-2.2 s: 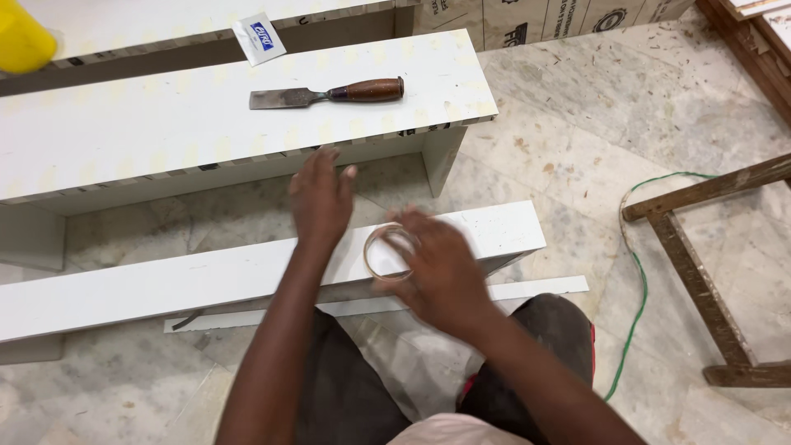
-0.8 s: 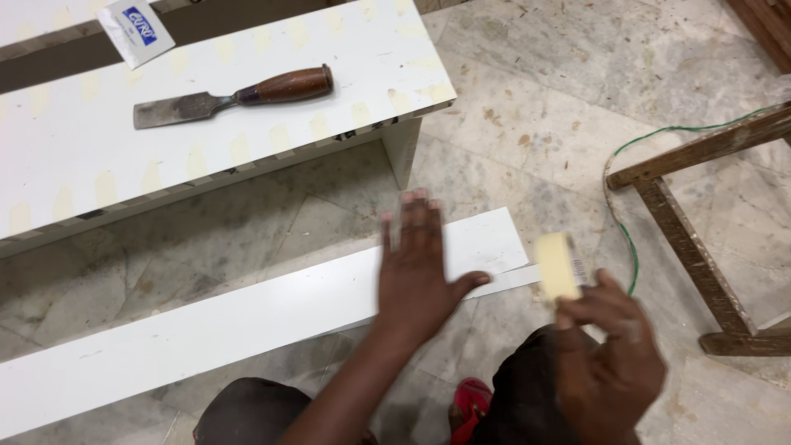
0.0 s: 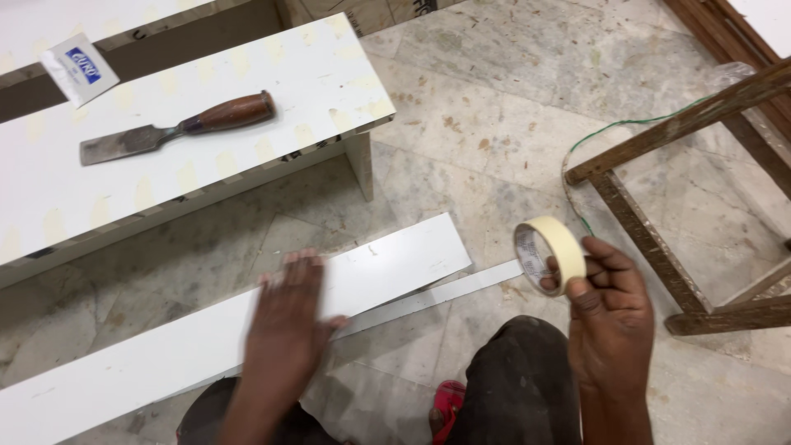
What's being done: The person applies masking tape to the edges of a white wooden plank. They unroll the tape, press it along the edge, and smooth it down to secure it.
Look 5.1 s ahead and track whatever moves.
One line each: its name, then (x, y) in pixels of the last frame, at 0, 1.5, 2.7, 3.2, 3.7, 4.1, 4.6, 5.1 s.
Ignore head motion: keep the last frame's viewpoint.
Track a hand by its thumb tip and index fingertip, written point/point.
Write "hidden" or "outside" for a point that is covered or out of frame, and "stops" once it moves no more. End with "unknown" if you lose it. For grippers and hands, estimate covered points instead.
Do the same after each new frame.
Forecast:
roll of cream masking tape: (549, 256) (456, 292) (462, 289) (462, 292) (460, 301) (470, 303) (459, 295) (455, 288)
left hand: (347, 318)/(314, 260) (441, 269)/(442, 273) (446, 319)/(445, 302) (448, 315)/(444, 299) (447, 302)/(439, 291) (458, 267)/(452, 257) (453, 255)/(445, 248) (446, 246)/(440, 240)
right hand: (573, 278)/(586, 245) (483, 303)/(477, 253) (449, 326)/(486, 253) (445, 326)/(483, 252) (442, 326)/(475, 248) (463, 306)/(481, 262) (458, 286)/(465, 266) (455, 282)/(454, 266)

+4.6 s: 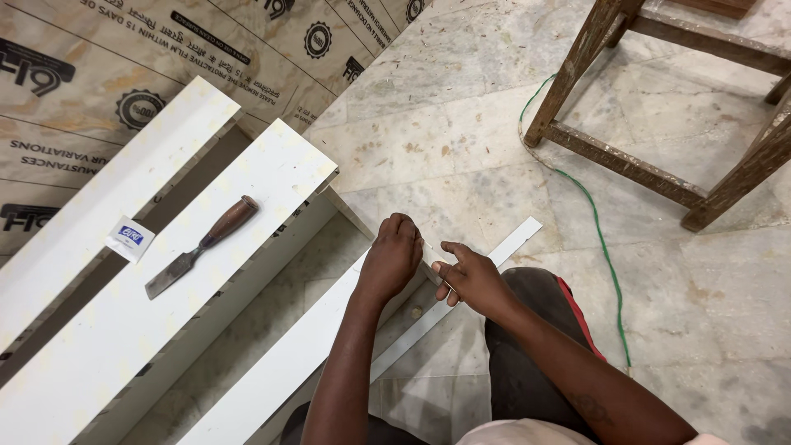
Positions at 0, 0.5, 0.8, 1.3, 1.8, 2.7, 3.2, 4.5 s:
roll of cream masking tape: (442, 272) (439, 268) (439, 270) (441, 271) (443, 276) (441, 274) (445, 281) (459, 252)
left hand: (420, 242)/(414, 240) (414, 238)/(408, 236) (414, 238)/(408, 235) (416, 237)/(409, 234) (413, 235)/(409, 226) (430, 248)/(405, 227) (434, 255)/(401, 227) (433, 275)/(411, 218)
right hand: (434, 264)/(441, 247) (433, 263)/(435, 251) (432, 262)/(433, 256) (433, 261)/(434, 258) (433, 260)/(438, 263) (435, 257)/(436, 259) (437, 257)/(435, 261) (447, 253)/(458, 235)

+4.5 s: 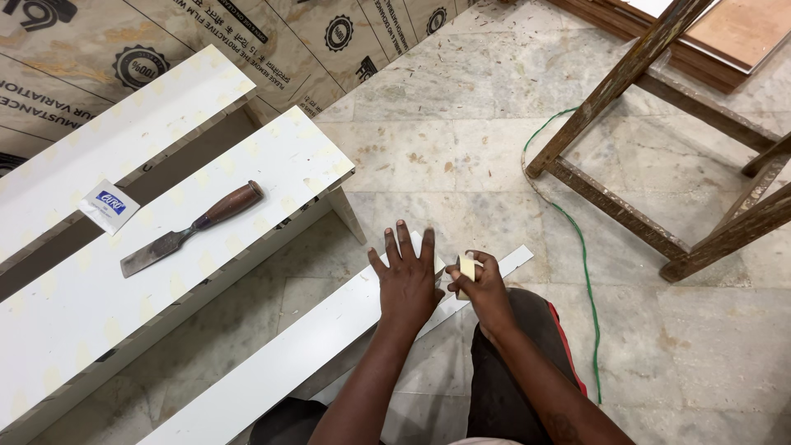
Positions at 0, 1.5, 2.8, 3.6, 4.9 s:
roll of cream masking tape: (466, 274) (495, 240) (399, 205) (387, 196) (393, 207)
left hand: (438, 295)/(427, 233) (400, 252)/(401, 237) (401, 218)/(408, 226) (416, 236)/(423, 247) (420, 241)/(427, 255)
right hand: (455, 273)/(466, 257) (500, 222)/(492, 217) (400, 210)/(396, 205) (403, 213)/(396, 197) (407, 222)/(394, 210)

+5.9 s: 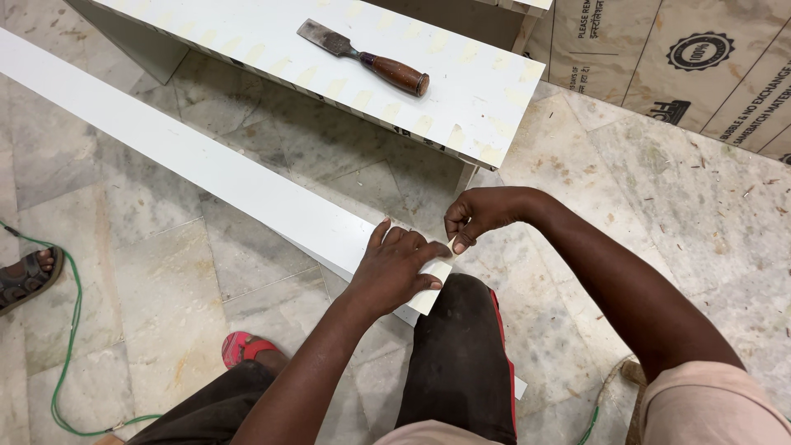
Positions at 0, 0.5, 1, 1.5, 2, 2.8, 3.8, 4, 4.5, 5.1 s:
roll of cream masking tape: (460, 239) (464, 249) (463, 245) (463, 254) (475, 272) (460, 268) (466, 324) (457, 345) (446, 320) (445, 319)
left hand: (437, 288)/(445, 254) (440, 291)/(450, 263) (444, 295)/(453, 266) (444, 290)/(444, 262) (445, 293)/(440, 262) (443, 296)/(433, 263) (458, 337)/(441, 314) (452, 324)/(441, 323) (422, 294)/(410, 296) (414, 288)/(404, 290)
right hand: (455, 254)/(459, 246) (453, 256)/(454, 246) (455, 255)/(449, 246) (445, 260)/(444, 264) (444, 258)/(450, 263) (460, 272)/(460, 255) (470, 336)/(463, 299) (457, 351)/(449, 303) (444, 314)/(445, 304) (442, 309)/(443, 305)

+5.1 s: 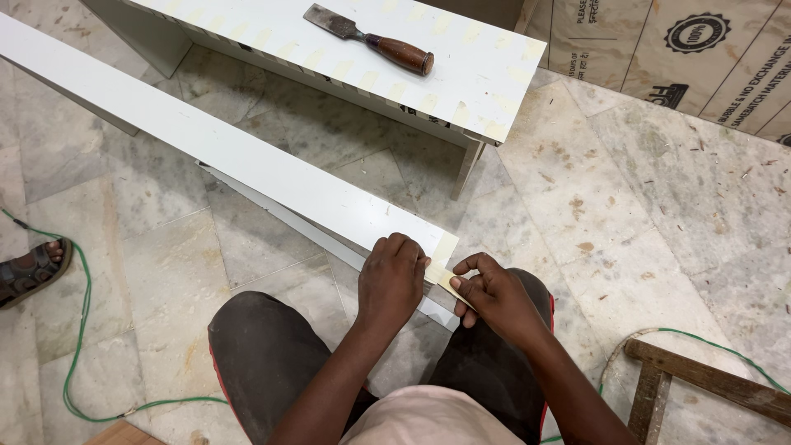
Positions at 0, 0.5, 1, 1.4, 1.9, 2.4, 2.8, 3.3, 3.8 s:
roll of cream masking tape: (457, 289) (457, 288) (456, 288) (458, 287) (453, 293) (447, 297) (450, 299) (453, 305) (454, 307)
left hand: (427, 259)/(417, 261) (424, 257)/(415, 257) (424, 261)/(414, 258) (425, 261)/(409, 243) (425, 260)/(411, 242) (422, 260)/(412, 242) (440, 276)/(432, 261) (438, 273)/(433, 264) (437, 272)/(436, 267)
right hand: (455, 278)/(455, 277) (454, 279)/(456, 275) (456, 281)/(456, 276) (457, 282)/(456, 275) (457, 280)/(450, 278) (443, 276)/(440, 286) (442, 275)/(438, 283) (439, 276)/(439, 289) (445, 275)/(439, 282)

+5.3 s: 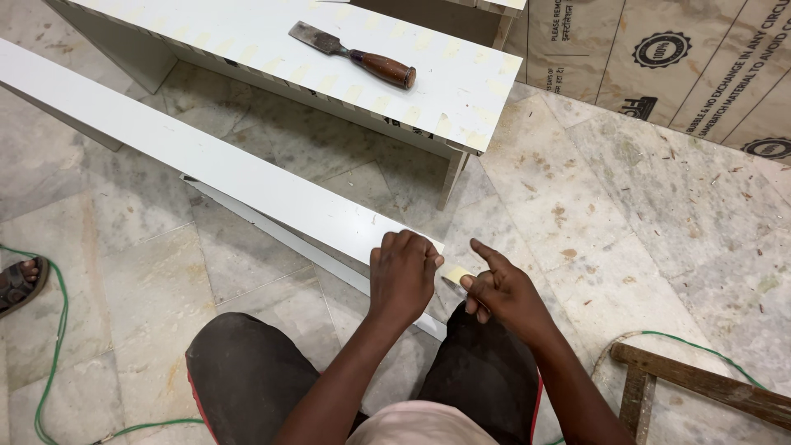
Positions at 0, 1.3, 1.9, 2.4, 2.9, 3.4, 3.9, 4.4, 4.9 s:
roll of cream masking tape: (461, 281) (461, 284) (458, 286) (459, 293) (451, 300) (480, 268) (466, 263) (466, 257) (466, 245)
left hand: (439, 257)/(431, 259) (427, 238)/(419, 227) (443, 260)/(427, 236) (439, 273)/(436, 244) (440, 268)/(439, 240) (445, 263)/(434, 215) (411, 251)/(414, 231) stops
right hand: (464, 280)/(471, 247) (457, 263)/(453, 269) (446, 262)/(443, 271) (447, 264)/(441, 272) (449, 269)/(453, 279) (465, 266)/(478, 249) (450, 265)/(463, 251) (446, 266)/(459, 248) (452, 258)/(466, 227)

